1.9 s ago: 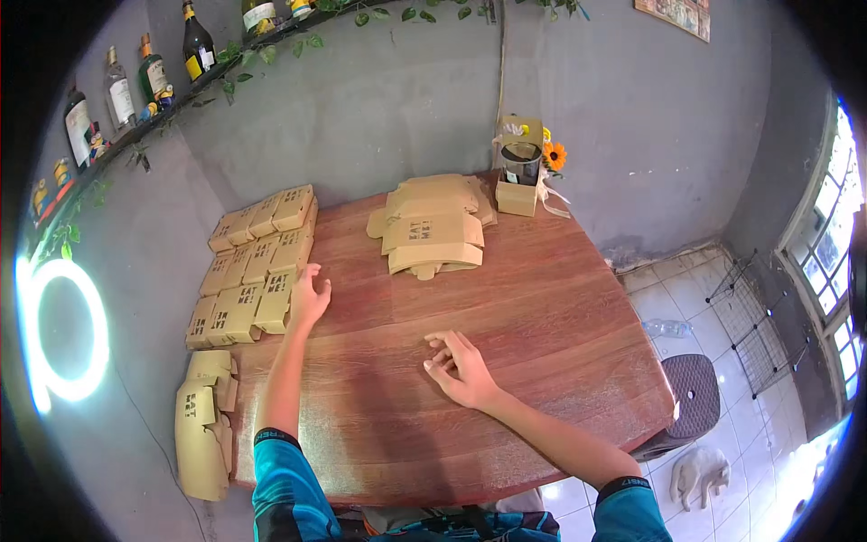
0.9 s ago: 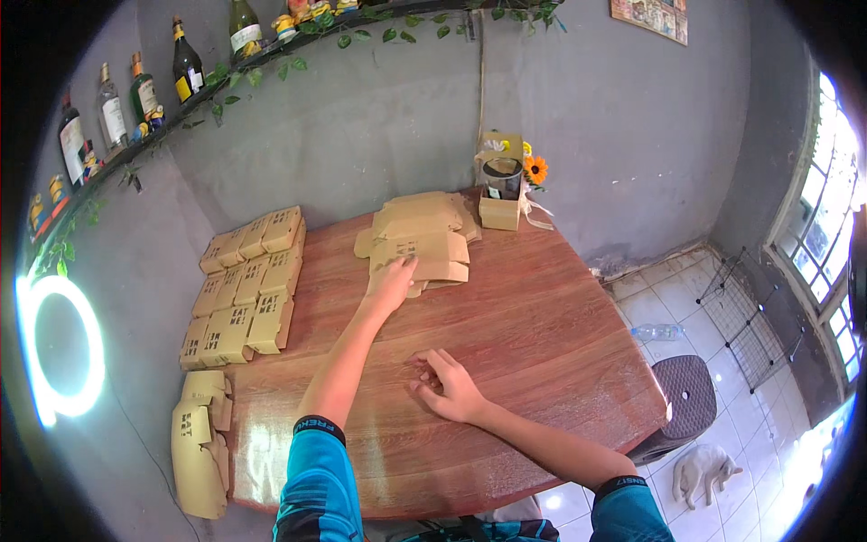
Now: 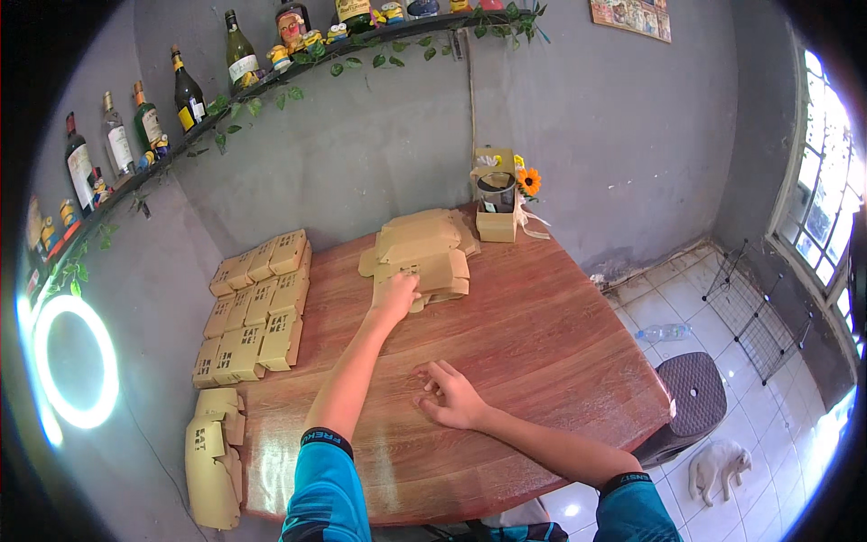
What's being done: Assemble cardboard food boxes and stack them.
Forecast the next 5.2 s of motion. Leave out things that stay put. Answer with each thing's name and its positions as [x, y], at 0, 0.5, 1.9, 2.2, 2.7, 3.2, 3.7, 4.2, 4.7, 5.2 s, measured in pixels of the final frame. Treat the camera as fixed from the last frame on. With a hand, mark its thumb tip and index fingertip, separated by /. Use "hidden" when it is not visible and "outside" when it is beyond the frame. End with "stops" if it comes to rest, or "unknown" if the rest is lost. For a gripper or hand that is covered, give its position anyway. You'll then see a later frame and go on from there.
brown cardboard "EAT ME!" food box: [421, 263] [347, 226] [344, 384] [353, 400] [348, 413] [350, 411] [347, 412] [347, 408] [345, 408] [337, 419]
left hand: [418, 289]/[414, 287] [316, 266]/[316, 266] [408, 404]/[415, 393] [399, 403]/[406, 397] [385, 409]/[395, 406] [409, 415]/[415, 403] [414, 415]/[412, 402] [430, 430]/[424, 410] [428, 430]/[425, 419] [420, 424]/[419, 414]
right hand: [419, 399]/[416, 371] [421, 390]/[424, 358] [425, 407]/[400, 379] [427, 411]/[400, 399] [421, 417]/[419, 410] [425, 411]/[428, 406] [424, 406]/[424, 400] [419, 422]/[424, 390] [429, 410]/[418, 396] [435, 402]/[425, 408]

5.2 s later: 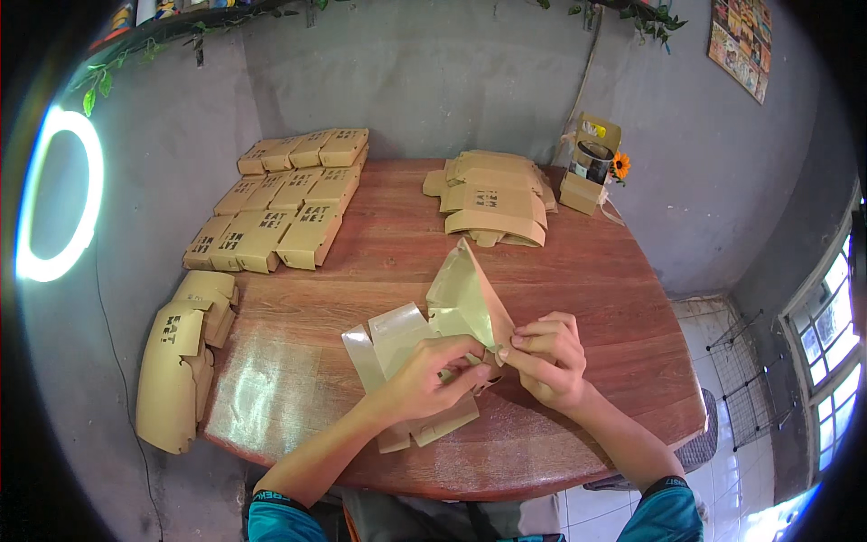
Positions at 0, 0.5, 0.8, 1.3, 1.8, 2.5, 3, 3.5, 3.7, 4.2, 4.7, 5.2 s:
brown cardboard "EAT ME!" food box: [433, 332] [434, 341] [435, 340] [429, 343] [431, 346] [428, 348] [410, 345] [453, 280] [448, 281] [449, 287] [458, 290] [444, 304]
left hand: [487, 371]/[488, 359] [482, 361]/[482, 361] [485, 361]/[484, 360] [486, 367]/[486, 365] [482, 365]/[484, 340] [479, 363]/[486, 340] [478, 360]/[476, 347] [473, 383]/[487, 373] [463, 379]/[479, 371] [443, 340]/[463, 324] [475, 352]/[475, 352] [480, 356]/[477, 355]
right hand: [513, 348]/[507, 352] [508, 365]/[502, 358] [519, 355]/[517, 351] [504, 364]/[501, 357] [492, 363]/[500, 355] [508, 366]/[499, 350] [496, 364]/[491, 352] [541, 314]/[563, 256] [533, 319]/[538, 264] [515, 352]/[506, 344] [490, 364]/[499, 355] [497, 353]/[506, 351]

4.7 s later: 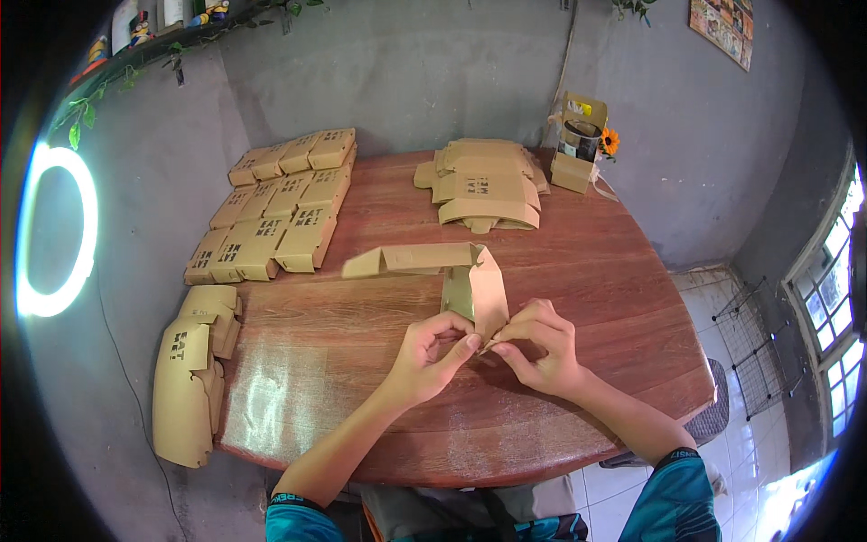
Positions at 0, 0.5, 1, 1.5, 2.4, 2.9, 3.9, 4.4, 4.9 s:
brown cardboard "EAT ME!" food box: [454, 280] [441, 295] [445, 289] [449, 284] [448, 309] [440, 326] [430, 336] [432, 343] [459, 293]
left hand: [476, 340]/[476, 340] [482, 343]/[479, 343] [473, 342]/[473, 339] [485, 358]/[477, 340] [468, 346]/[471, 326] [470, 356]/[470, 333] [446, 348]/[445, 323] [453, 358]/[460, 337] [474, 357]/[483, 341]
right hand: [493, 351]/[500, 341] [498, 339]/[507, 337] [492, 347]/[490, 335] [485, 349]/[510, 296] [510, 350]/[501, 343] [507, 336]/[505, 333] [498, 345]/[491, 307] [487, 395]/[473, 395] [522, 320]/[521, 310]

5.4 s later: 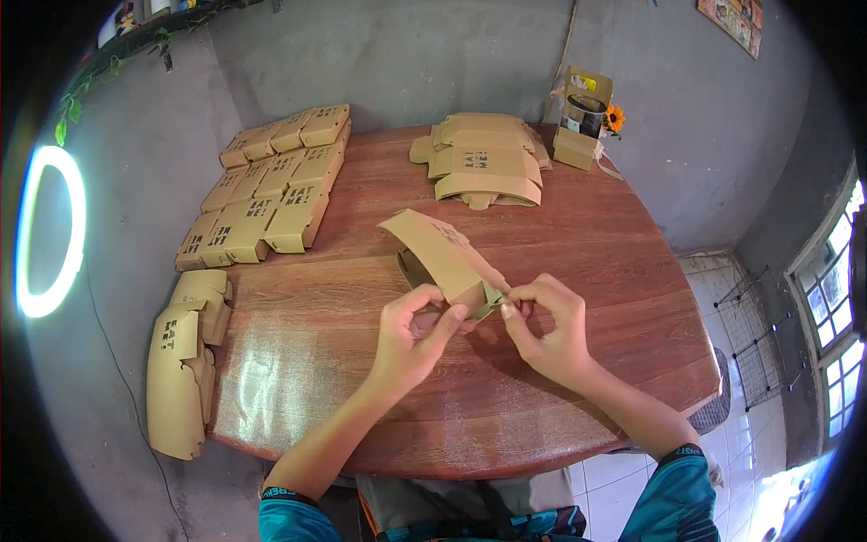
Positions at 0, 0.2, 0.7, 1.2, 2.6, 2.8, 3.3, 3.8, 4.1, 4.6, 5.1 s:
brown cardboard "EAT ME!" food box: [447, 268] [444, 272] [434, 287] [431, 291] [403, 305] [407, 302] [413, 306] [434, 298] [435, 298] [423, 283] [470, 266]
left hand: [462, 310]/[463, 303] [472, 323]/[471, 316] [474, 332]/[473, 335] [473, 333]/[472, 329] [447, 319]/[447, 306] [455, 325]/[455, 314] [462, 329]/[465, 314] [466, 326]/[474, 308] [464, 326]/[466, 306] [481, 346]/[488, 325] [454, 351]/[468, 351]
right hand: [503, 313]/[508, 302] [496, 320]/[502, 312] [490, 324]/[506, 325] [491, 330]/[501, 329] [477, 350]/[477, 320] [481, 344]/[482, 319] [482, 353]/[478, 337] [493, 326]/[503, 292] [488, 330]/[508, 308] [490, 334]/[509, 316] [554, 243]/[548, 227]

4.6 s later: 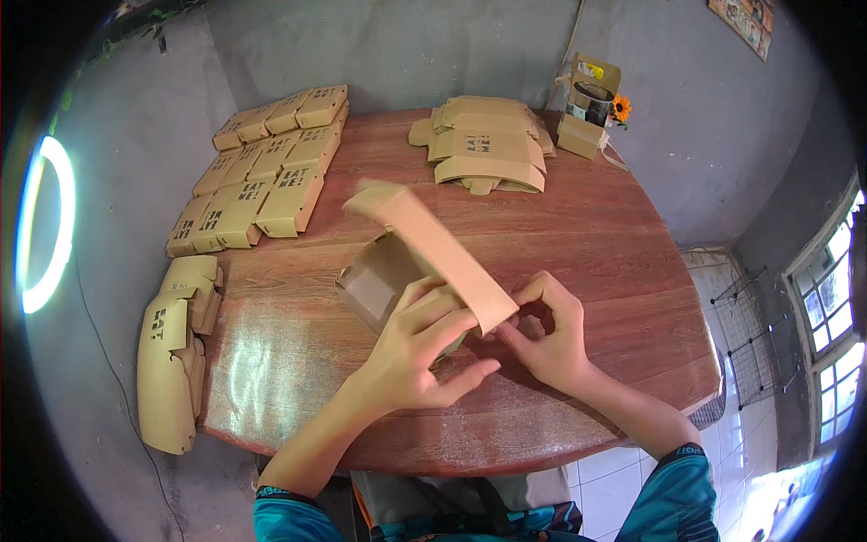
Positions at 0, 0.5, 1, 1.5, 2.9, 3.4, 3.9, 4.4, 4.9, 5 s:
brown cardboard "EAT ME!" food box: [423, 271] [472, 253] [465, 248] [413, 279] [416, 280] [411, 275] [406, 272] stops
left hand: [484, 339]/[493, 317] [453, 343]/[468, 343] [414, 301]/[429, 304] [482, 333]/[478, 322] [471, 322]/[467, 333] [465, 320]/[467, 323] [467, 327]/[471, 321] [482, 338]/[479, 325] [487, 343]/[477, 319] [487, 345]/[479, 318]
right hand: [492, 326]/[513, 307] [562, 232]/[555, 215] [548, 265]/[542, 253] [492, 303]/[490, 298] [480, 327]/[487, 305] [483, 320]/[488, 316] [488, 323]/[484, 321] [490, 312]/[482, 320] [484, 320]/[476, 325] [482, 322]/[474, 326]

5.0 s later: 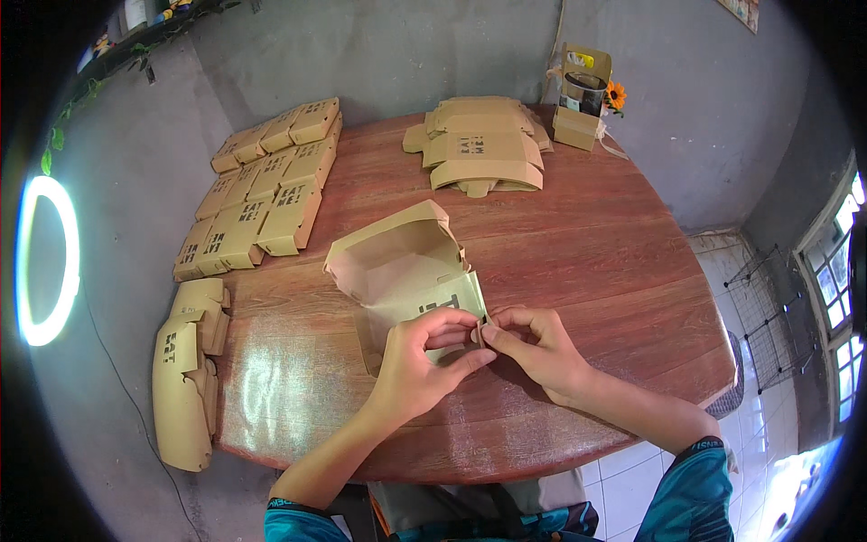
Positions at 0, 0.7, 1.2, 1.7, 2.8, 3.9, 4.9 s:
brown cardboard "EAT ME!" food box: [406, 279] [394, 275] [393, 280] [394, 284] [388, 292] [439, 278] [497, 273]
left hand: [488, 352]/[479, 325] [459, 330]/[461, 324] [466, 335]/[468, 323] [464, 334]/[462, 319] [461, 343]/[450, 315] [458, 326]/[468, 305] [448, 305]/[429, 272]
right hand: [483, 328]/[476, 333] [486, 336]/[479, 327] [484, 339]/[482, 333] [485, 336]/[482, 333] [483, 350]/[473, 315] [500, 372]/[492, 350] [529, 310]/[547, 261]

